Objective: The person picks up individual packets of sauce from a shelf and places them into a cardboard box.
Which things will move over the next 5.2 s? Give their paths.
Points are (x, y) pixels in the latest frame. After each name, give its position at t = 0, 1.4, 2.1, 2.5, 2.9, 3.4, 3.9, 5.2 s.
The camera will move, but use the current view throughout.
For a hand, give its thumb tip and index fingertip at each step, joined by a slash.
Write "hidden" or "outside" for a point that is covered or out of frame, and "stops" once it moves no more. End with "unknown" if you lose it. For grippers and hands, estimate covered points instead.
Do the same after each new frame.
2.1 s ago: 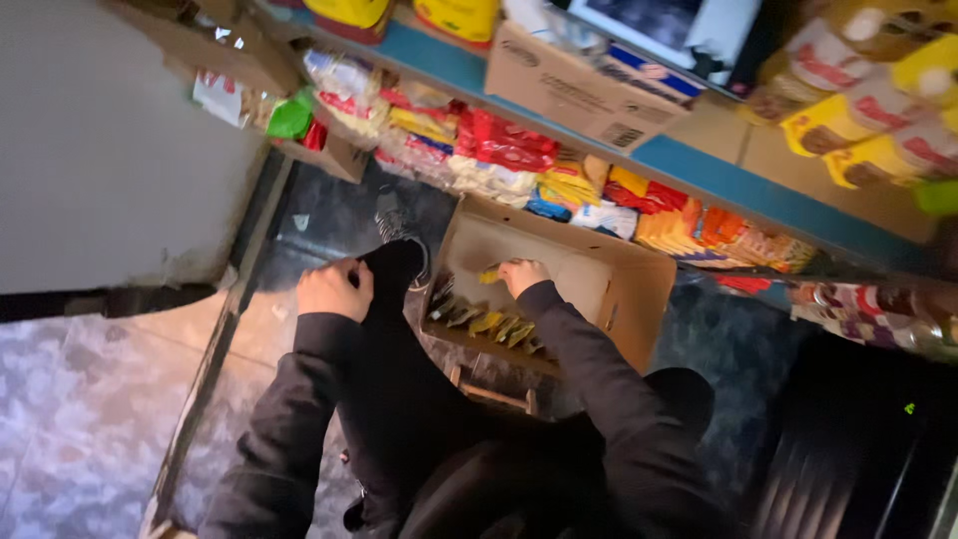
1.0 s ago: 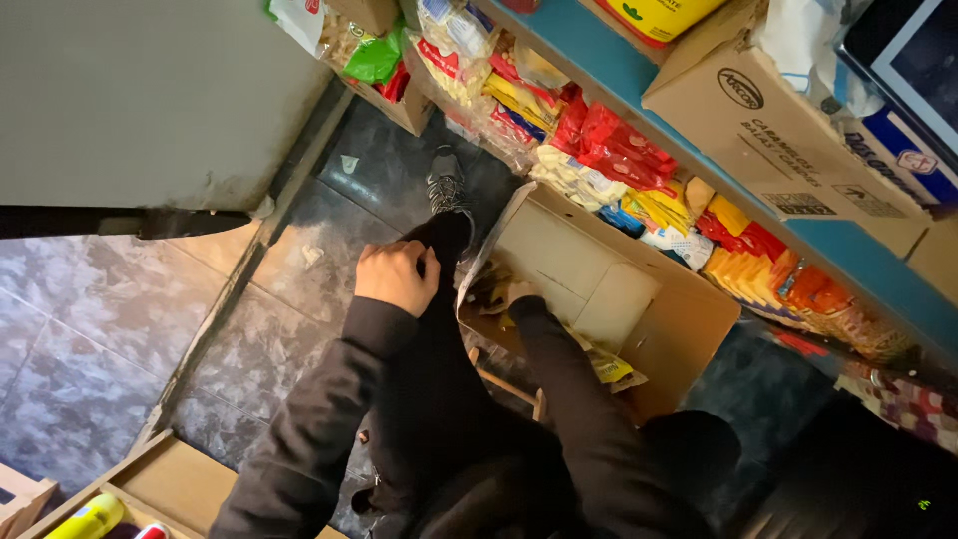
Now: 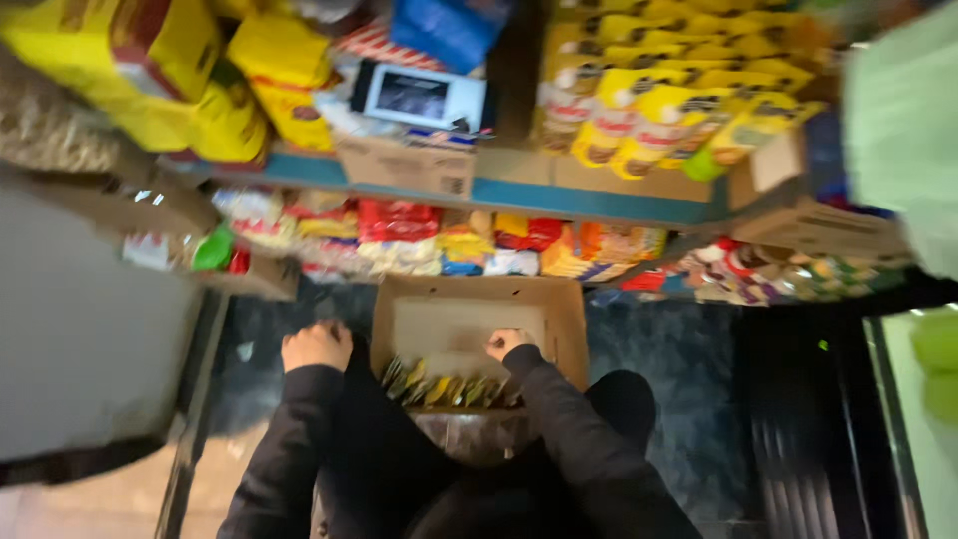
yellow Dánica sauce pouch: (653, 132) (644, 154) (511, 310) (462, 341) (449, 376) (433, 379) (425, 374) (440, 367)
left hand: (342, 329)/(337, 337) (350, 324)/(340, 336) (336, 338)/(328, 343) (315, 355)/(310, 363) (312, 359)/(310, 368) (313, 360)/(311, 370) (312, 354)/(311, 366) (350, 314)/(339, 327)
right hand: (485, 348)/(488, 344) (674, 141)/(673, 147) (525, 293)/(532, 293) (477, 341)/(477, 341) (460, 378)/(462, 379) (450, 386)/(451, 389) (444, 379)/(434, 378) (563, 254)/(562, 253)

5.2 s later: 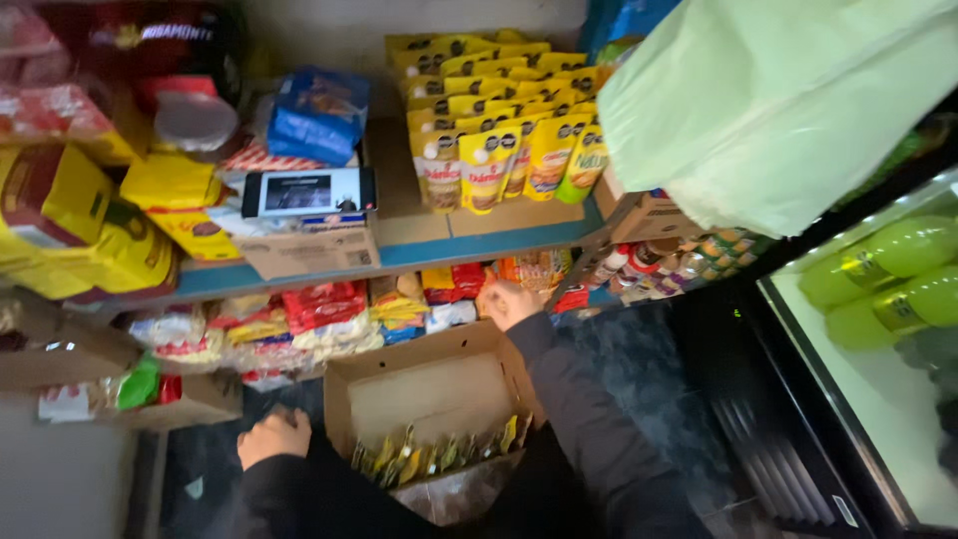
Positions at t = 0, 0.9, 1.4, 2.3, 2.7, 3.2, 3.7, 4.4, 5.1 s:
yellow Dánica sauce pouch: (485, 171) (488, 186) (473, 292) (439, 431) (437, 443) (427, 443) (426, 450) (432, 442) (429, 433)
left hand: (299, 413)/(291, 430) (300, 415)/(292, 431) (293, 424)/(286, 433) (271, 458)/(268, 467) (267, 462)/(266, 472) (269, 462)/(267, 473) (268, 459)/(268, 472) (273, 455)/(273, 469) (292, 423)/(288, 436)
right hand: (486, 298)/(485, 297) (502, 171)/(503, 168) (484, 260)/(491, 263) (451, 426)/(451, 429) (451, 445)/(449, 448) (440, 452)/(443, 455) (441, 456)/(440, 453) (438, 449)/(435, 442) (462, 393)/(463, 386)

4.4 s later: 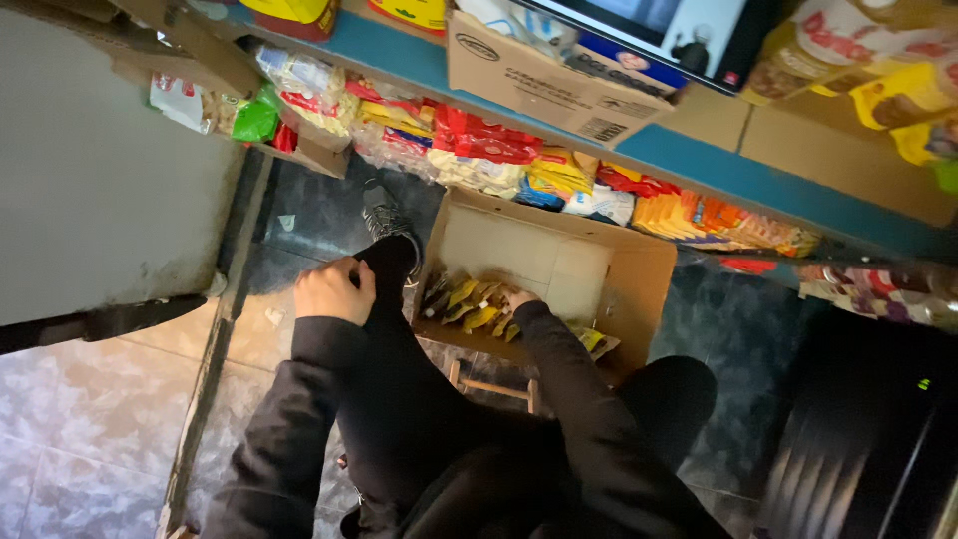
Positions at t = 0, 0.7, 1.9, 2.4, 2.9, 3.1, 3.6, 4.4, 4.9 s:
yellow and green Natura pouch: (946, 162) (946, 162) outside (865, 199) (614, 285) (573, 287) (530, 298) (513, 297) (520, 300)
left hand: (362, 265)/(357, 275) (390, 241)/(380, 247) (405, 237)/(393, 247) (403, 234)/(386, 241) (385, 244)/(376, 246) (381, 249)/(370, 253) (359, 263)/(353, 266) (354, 266)/(349, 273) (362, 257)/(358, 268)
right hand: (503, 305)/(502, 296) (560, 282)/(564, 274) outside outside (635, 274)/(641, 275) (594, 284)/(591, 287) (541, 296)/(541, 300) (524, 302)/(526, 308) (528, 306)/(523, 301)

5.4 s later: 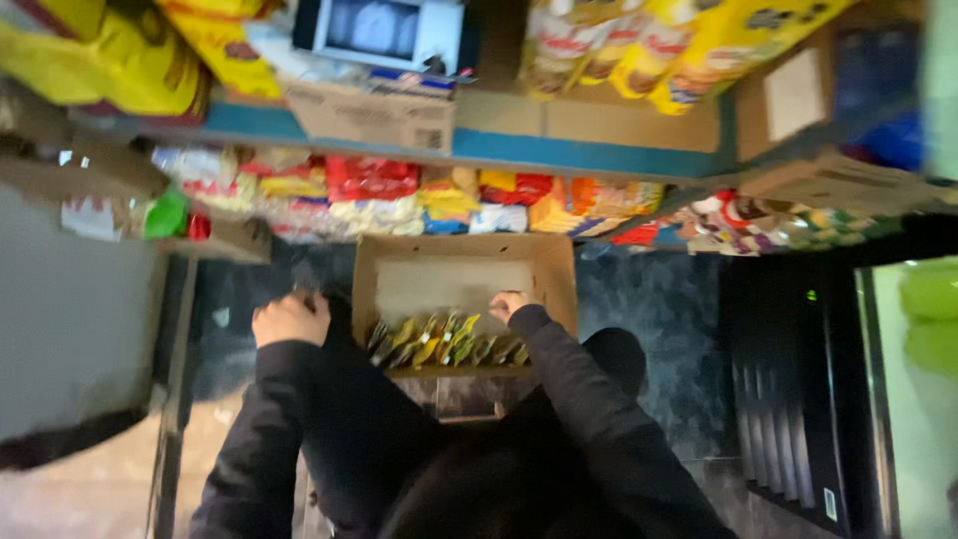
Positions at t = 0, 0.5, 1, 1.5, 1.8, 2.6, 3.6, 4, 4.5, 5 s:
yellow and orange sauce pouch: (704, 67) (704, 67) (704, 67) (695, 75) (662, 145) (507, 321) (476, 341) (479, 337) (486, 327) (486, 327)
left hand: (317, 300)/(309, 310) (329, 286)/(317, 300) (329, 288)/(325, 297) (321, 286)/(314, 296) (322, 288)/(316, 295) (318, 304)/(309, 313) (300, 322)/(295, 331) (304, 315)/(297, 326) (317, 291)/(308, 302) (346, 279)/(333, 289)
right hand: (490, 310)/(491, 303) (568, 210)/(583, 230) (696, 42)/outside (702, 53)/(713, 73) (700, 96)/(705, 117) (516, 316)/(517, 317) (490, 348)/(486, 349) (489, 344)/(486, 340) (513, 295)/(514, 288) (567, 179)/(559, 174)

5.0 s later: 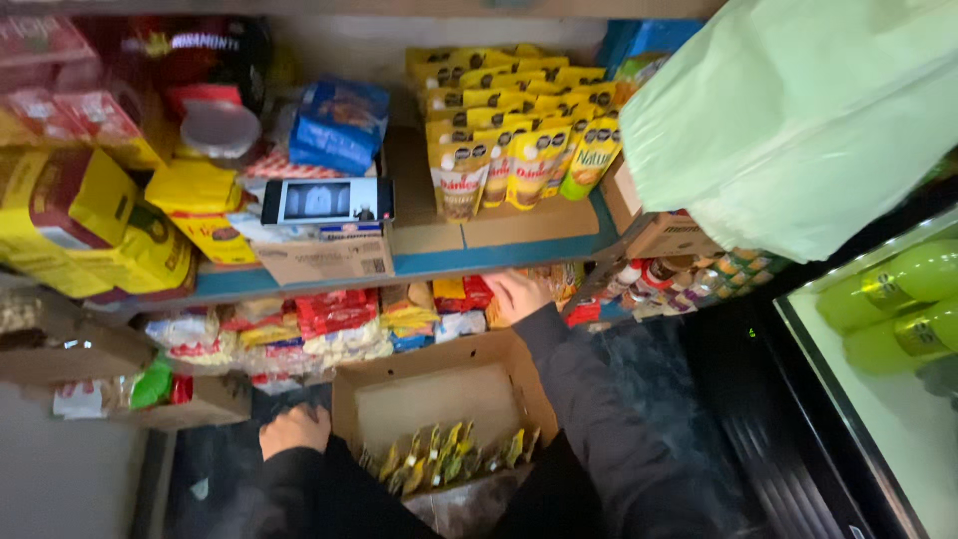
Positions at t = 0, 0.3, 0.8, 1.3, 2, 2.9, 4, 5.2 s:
brown Dánica mustard pouch: (458, 180) (458, 180) (461, 192) (491, 279) (504, 420) (491, 455) (489, 436) (489, 436)
left hand: (321, 411)/(310, 424) (317, 410)/(307, 426) (312, 411)/(304, 427) (307, 417)/(299, 427) (300, 435)/(293, 443) (287, 451)/(280, 462) (304, 430)/(297, 439) (313, 410)/(309, 425)
right hand: (491, 282)/(486, 279) (463, 196)/(471, 149) (482, 175)/(469, 169) (500, 243)/(507, 246) (507, 414)/(508, 417) (503, 449)/(499, 454) (503, 401)/(502, 395) (552, 165)/(538, 150)

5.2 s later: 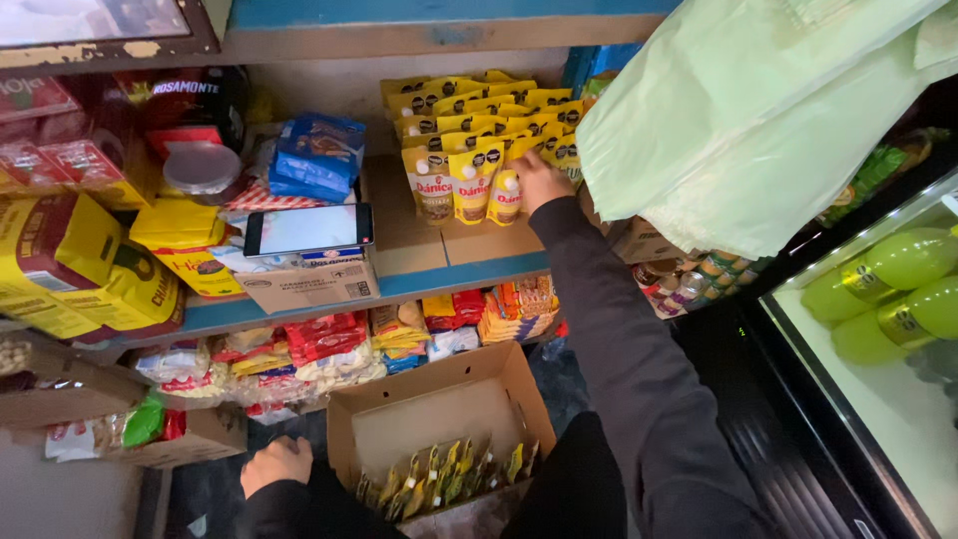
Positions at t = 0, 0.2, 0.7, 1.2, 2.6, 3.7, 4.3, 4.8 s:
yellow Dánica sauce pouch: (507, 192) (513, 201) (525, 307) (520, 416) (517, 475) (521, 474) (511, 453) (511, 453)
left hand: (303, 442)/(300, 458) (302, 442)/(297, 456) (300, 449)/(292, 458) (297, 458)/(288, 466) (291, 474)/(281, 488) (290, 477)/(284, 491) (304, 455)/(296, 470) (308, 451)/(297, 465)
right hand: (527, 182)/(512, 168) (529, 188)/(527, 185) (541, 271)/(545, 275) (533, 408)/(533, 413) (519, 456)/(523, 461) (509, 459)/(511, 464) (510, 421)/(512, 409) (525, 309)/(524, 311)

